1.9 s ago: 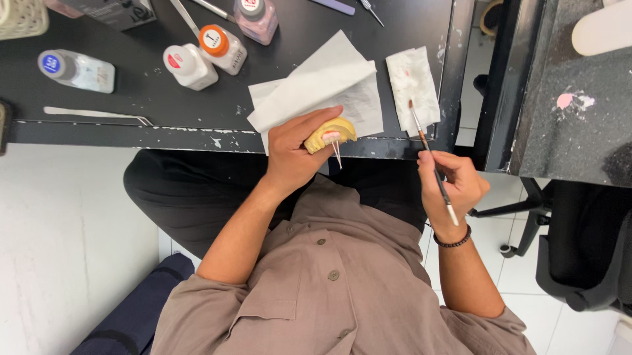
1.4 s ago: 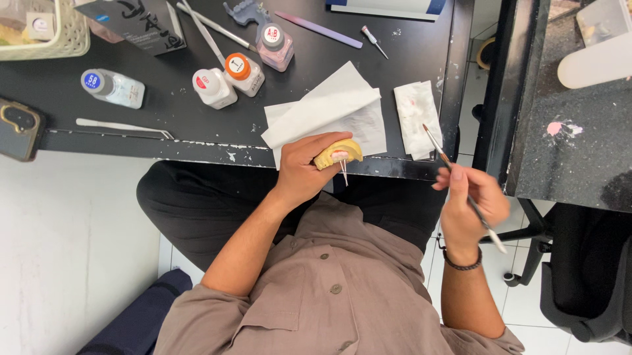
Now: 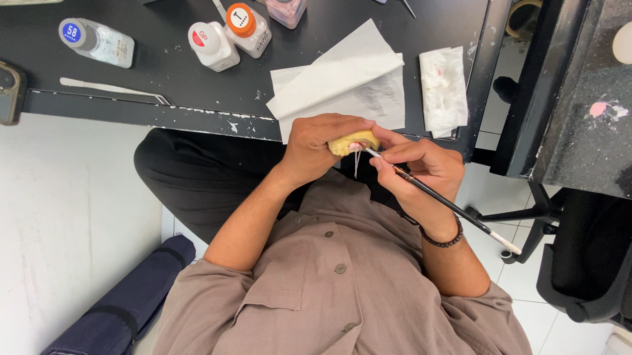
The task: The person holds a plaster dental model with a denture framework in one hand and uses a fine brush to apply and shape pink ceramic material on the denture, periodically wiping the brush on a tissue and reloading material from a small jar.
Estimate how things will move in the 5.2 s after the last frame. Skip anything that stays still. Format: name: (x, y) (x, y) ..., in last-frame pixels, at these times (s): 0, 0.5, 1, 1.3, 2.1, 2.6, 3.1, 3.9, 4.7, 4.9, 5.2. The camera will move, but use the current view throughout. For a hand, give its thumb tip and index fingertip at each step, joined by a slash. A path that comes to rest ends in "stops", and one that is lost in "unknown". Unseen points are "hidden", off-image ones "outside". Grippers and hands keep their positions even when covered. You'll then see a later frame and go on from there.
fine black brush with white end: (439, 200) (441, 199) (443, 199) (446, 198) (449, 198) (441, 203) (430, 208) (427, 212) (414, 213) stops

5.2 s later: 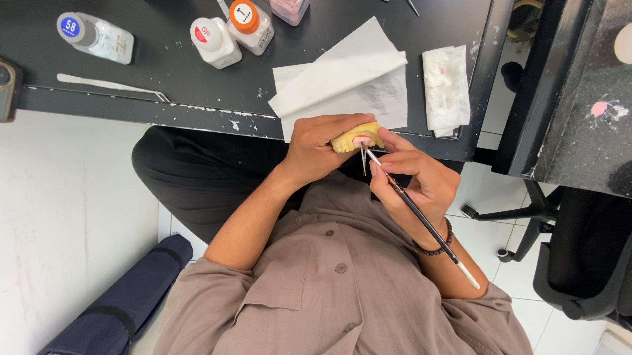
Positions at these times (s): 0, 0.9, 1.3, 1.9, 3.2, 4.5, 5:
yellow plaster dental model: (357, 136) (357, 136) (357, 136) (354, 130) (357, 136) (342, 129) (342, 131)
fine black brush with white end: (421, 216) (421, 215) (415, 213) (430, 195) (414, 215) hidden hidden
right hand: (371, 163)/(385, 163) (375, 160)/(390, 162) (372, 158)/(385, 160) (396, 151)/(405, 149) (375, 165)/(384, 164) unknown

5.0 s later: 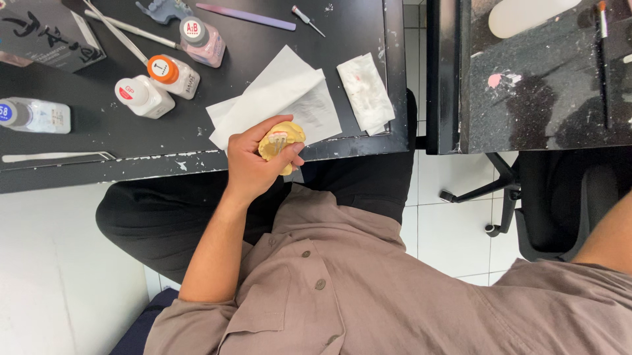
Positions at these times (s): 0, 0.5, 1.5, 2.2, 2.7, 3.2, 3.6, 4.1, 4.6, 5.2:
fine black brush with white end: hidden hidden (411, 135) (366, 178) (356, 191) (358, 192) (358, 193) (353, 197) stops

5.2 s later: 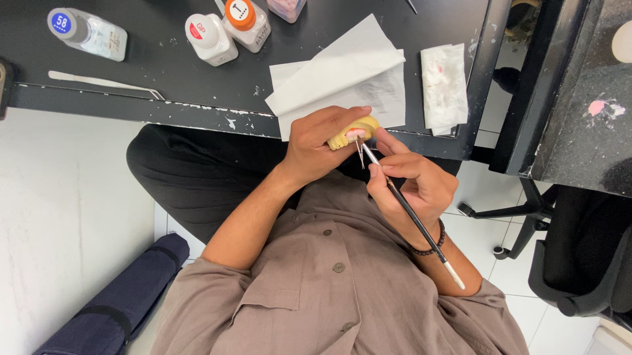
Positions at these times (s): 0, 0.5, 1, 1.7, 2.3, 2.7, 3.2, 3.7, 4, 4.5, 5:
fine black brush with white end: (411, 213) (407, 212) (405, 208) (402, 209) (402, 212) (418, 211) (410, 212) (414, 211) (422, 211) stops

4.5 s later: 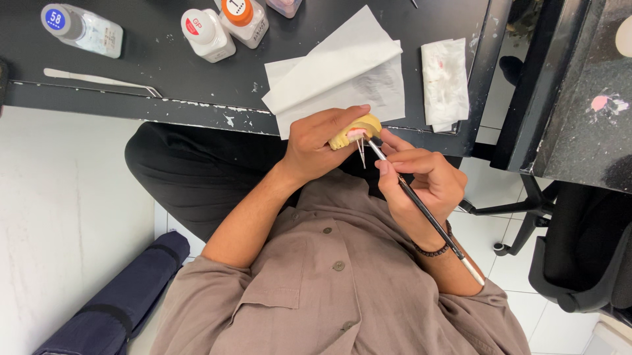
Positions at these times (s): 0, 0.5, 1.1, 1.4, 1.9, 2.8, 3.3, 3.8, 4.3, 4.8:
fine black brush with white end: (424, 210) (420, 212) (417, 213) (419, 214) (419, 211) (426, 213) (426, 208) (428, 208) (440, 202) (438, 200)
right hand: (382, 158)/(396, 164) (377, 160)/(390, 165) (376, 160)/(388, 164) (376, 160)/(390, 165) (377, 160)/(390, 165) (387, 157)/(400, 165) (384, 161)/(397, 165) (383, 159)/(397, 163) (396, 153)/(407, 164) (392, 154)/(406, 162)

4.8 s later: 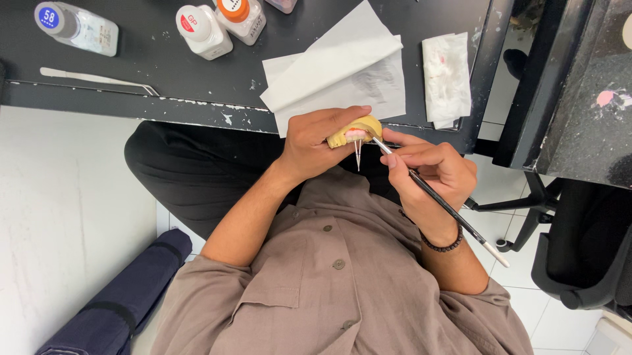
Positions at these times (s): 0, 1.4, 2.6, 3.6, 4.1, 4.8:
yellow plaster dental model: (354, 130) (355, 131) (358, 136) (358, 136) (351, 117) (350, 113)
fine black brush with white end: (438, 199) (421, 208) (446, 201) (440, 203) (440, 188) (442, 170)
left hand: (367, 138)/(367, 106) (368, 137)/(369, 106) (369, 139)/(375, 116) (370, 139)/(376, 114) (369, 128)/(362, 94) (368, 126)/(365, 90)
right hand: (392, 152)/(406, 160) (380, 160)/(391, 159) (394, 154)/(406, 162) (387, 156)/(401, 164) (406, 144)/(418, 142) (407, 135)/(422, 127)

